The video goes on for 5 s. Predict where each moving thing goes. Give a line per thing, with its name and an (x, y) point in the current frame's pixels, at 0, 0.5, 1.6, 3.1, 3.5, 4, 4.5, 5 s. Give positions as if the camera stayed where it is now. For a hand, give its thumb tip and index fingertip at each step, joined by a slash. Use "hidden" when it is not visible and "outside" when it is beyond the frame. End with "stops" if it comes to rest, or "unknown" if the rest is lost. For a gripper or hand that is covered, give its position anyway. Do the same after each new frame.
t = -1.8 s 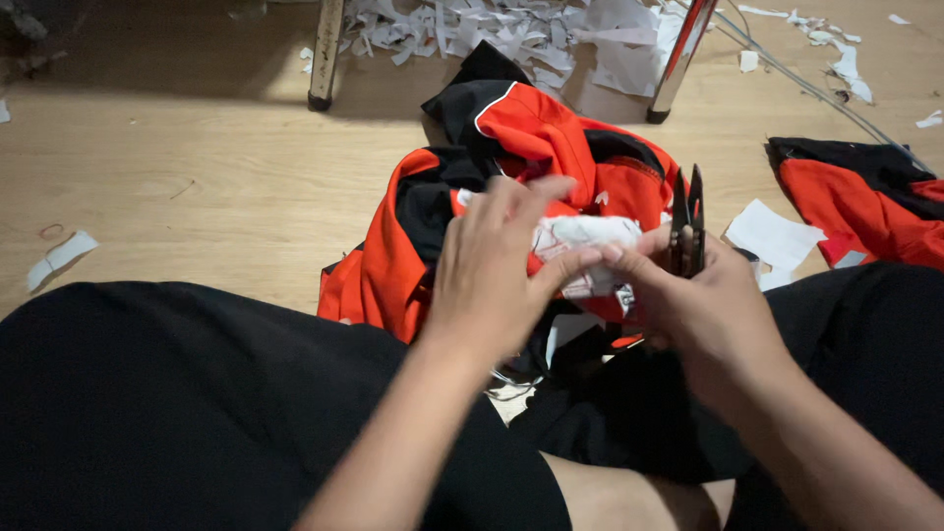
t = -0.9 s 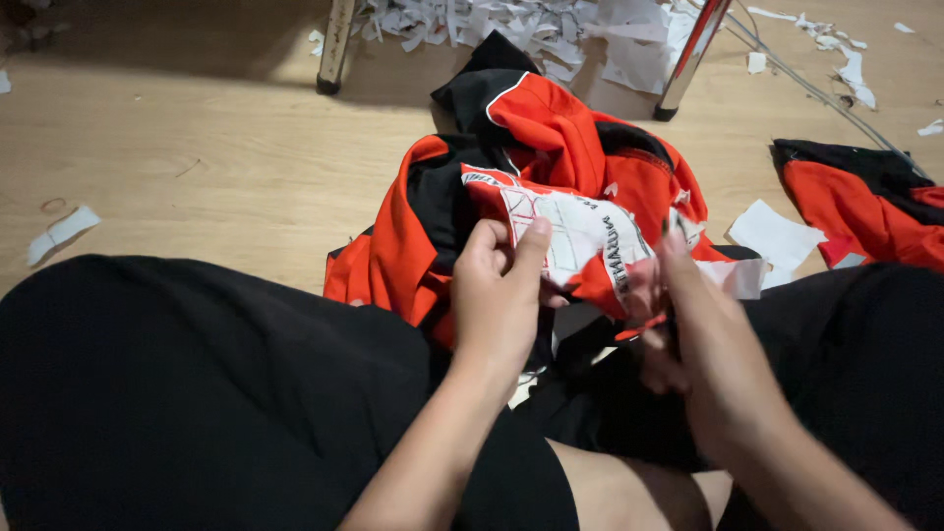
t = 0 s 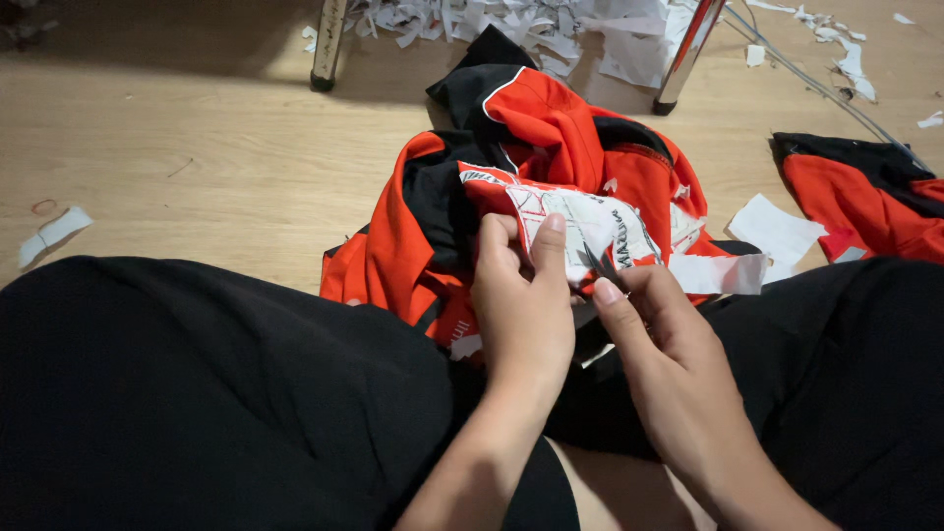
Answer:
black thread snips: (608, 277) (602, 273) (606, 266) hidden (600, 211) (575, 249) (581, 242) (565, 243)
left hand: (551, 219)/(544, 243) (541, 220)/(535, 243) (534, 223)/(544, 221) (503, 230)/(514, 215) (489, 197)/(503, 193) (498, 211)/(505, 203) (516, 240)/(510, 209) (518, 249)/(513, 215)
right hand: (602, 291)/(591, 303) (598, 287)/(586, 312) (559, 285)/(557, 228) (731, 278)/(727, 279) (600, 219)/(589, 216) (547, 261)/(560, 234) (559, 253)/(563, 211) (556, 257)/(562, 221)

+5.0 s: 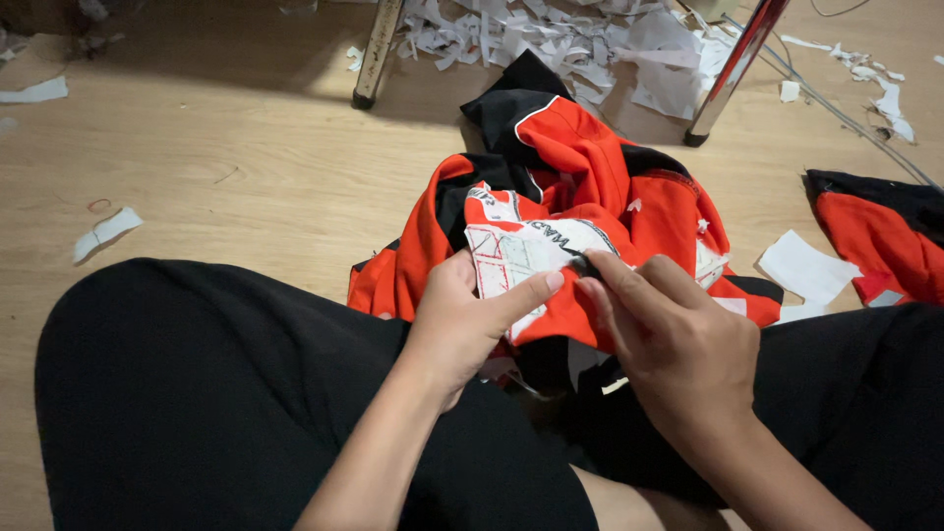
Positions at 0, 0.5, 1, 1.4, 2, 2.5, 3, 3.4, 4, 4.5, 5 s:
black thread snips: (599, 273) (610, 252) (619, 284) (626, 286) (633, 274) (635, 293) (605, 302) (618, 293) (633, 297) (630, 277) (615, 275)
left hand: (556, 277)/(549, 242) (555, 291)/(496, 229) (549, 260)/(518, 233) (536, 251)/(530, 234) (528, 263)/(512, 244) (517, 265)/(502, 287) (509, 256)/(491, 261) (540, 261)/(555, 247) (553, 250)/(565, 240) (572, 254)/(582, 241) (571, 259)/(584, 239)
right hand: (589, 286)/(597, 251) (593, 268)/(602, 229) (596, 278)/(591, 261) (569, 290)/(599, 263) (588, 300)/(591, 296) (592, 315)/(591, 304) (602, 301)/(589, 297) (606, 301)/(609, 274) (617, 301)/(620, 271) (612, 278)/(613, 260) (609, 277)/(598, 261)

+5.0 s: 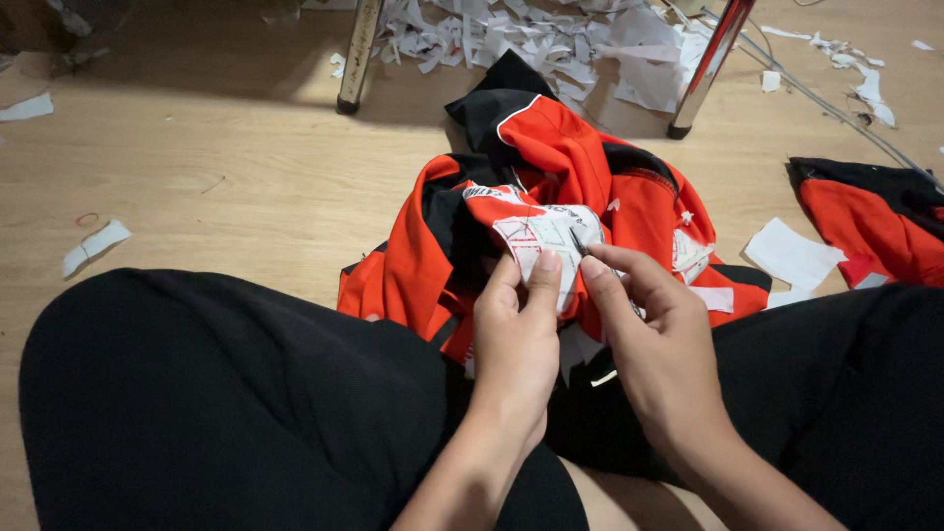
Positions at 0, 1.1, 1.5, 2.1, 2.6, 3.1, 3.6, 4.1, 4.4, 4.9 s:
black thread snips: (596, 265) (639, 260) (569, 264) (579, 263) (575, 286) (574, 283) (569, 269) (561, 267) (563, 267) (581, 247)
left hand: (551, 251)/(565, 231) (541, 270)/(537, 257) (515, 264)/(530, 253) (499, 259)/(516, 251) (495, 258)/(517, 252) (492, 259)/(518, 254) (522, 267)/(528, 261) (523, 265)/(534, 263) (524, 266)/(536, 260) (525, 268)/(536, 254)
right hand: (589, 267)/(579, 252) (587, 254)/(593, 239) (532, 277)/(538, 279) (571, 274)/(561, 287) (548, 295)/(560, 269) (548, 292)/(559, 267) (552, 290)/(556, 256) (558, 285)/(563, 250) (577, 286)/(573, 248) (549, 264)/(544, 241)

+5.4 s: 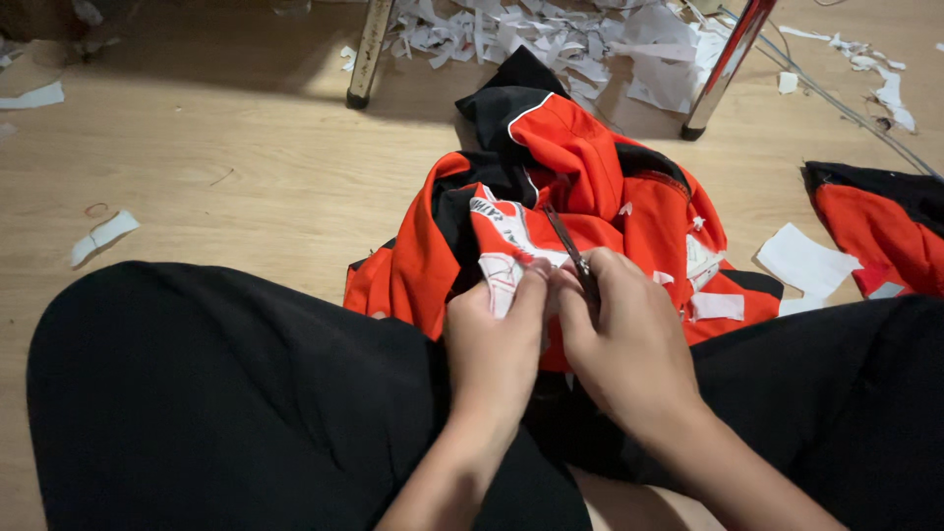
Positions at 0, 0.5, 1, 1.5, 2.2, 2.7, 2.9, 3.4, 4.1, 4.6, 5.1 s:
black thread snips: (577, 260) (601, 273) (602, 259) (592, 254) (630, 258) (626, 274) (625, 273) (605, 268) (591, 266) (686, 264) (751, 237)
left hand: (538, 264)/(549, 293) (552, 249)/(567, 257) (556, 233)/(566, 224) (556, 240)/(564, 225) (554, 255)/(572, 247) (567, 263)/(575, 253) (573, 277)/(578, 267) (557, 246)/(564, 235) (562, 255)/(565, 240) (553, 265)/(563, 258) (503, 267)/(505, 249)
right hand: (561, 280)/(580, 303) (577, 271)/(584, 270) (598, 267)/(596, 254) (589, 263)/(588, 248) (578, 267)/(578, 256) (582, 273)/(581, 286) (591, 275)/(590, 282) (601, 278)/(600, 272) (594, 274)/(593, 275) (630, 246)/(632, 250) (718, 224)/(705, 274)

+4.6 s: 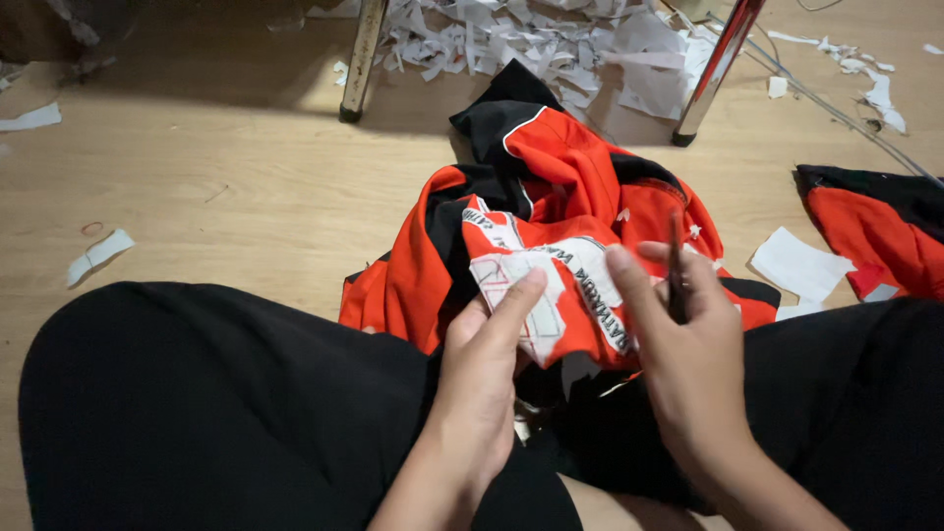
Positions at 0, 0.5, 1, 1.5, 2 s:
red and black jacket: (541, 239) (537, 244) (523, 227) (517, 213) (497, 225)
black thread snips: (677, 273) (742, 244) (607, 314) (667, 270) hidden
left hand: (544, 277)/(555, 269) (496, 278)/(498, 260) (442, 238)/(403, 212) (530, 352)/(554, 250) (494, 321)/(522, 317)
right hand: (620, 255)/(623, 259) (709, 231)/(698, 281) (589, 281)/(575, 289) (630, 263)/(605, 253) (755, 237)/(727, 219)

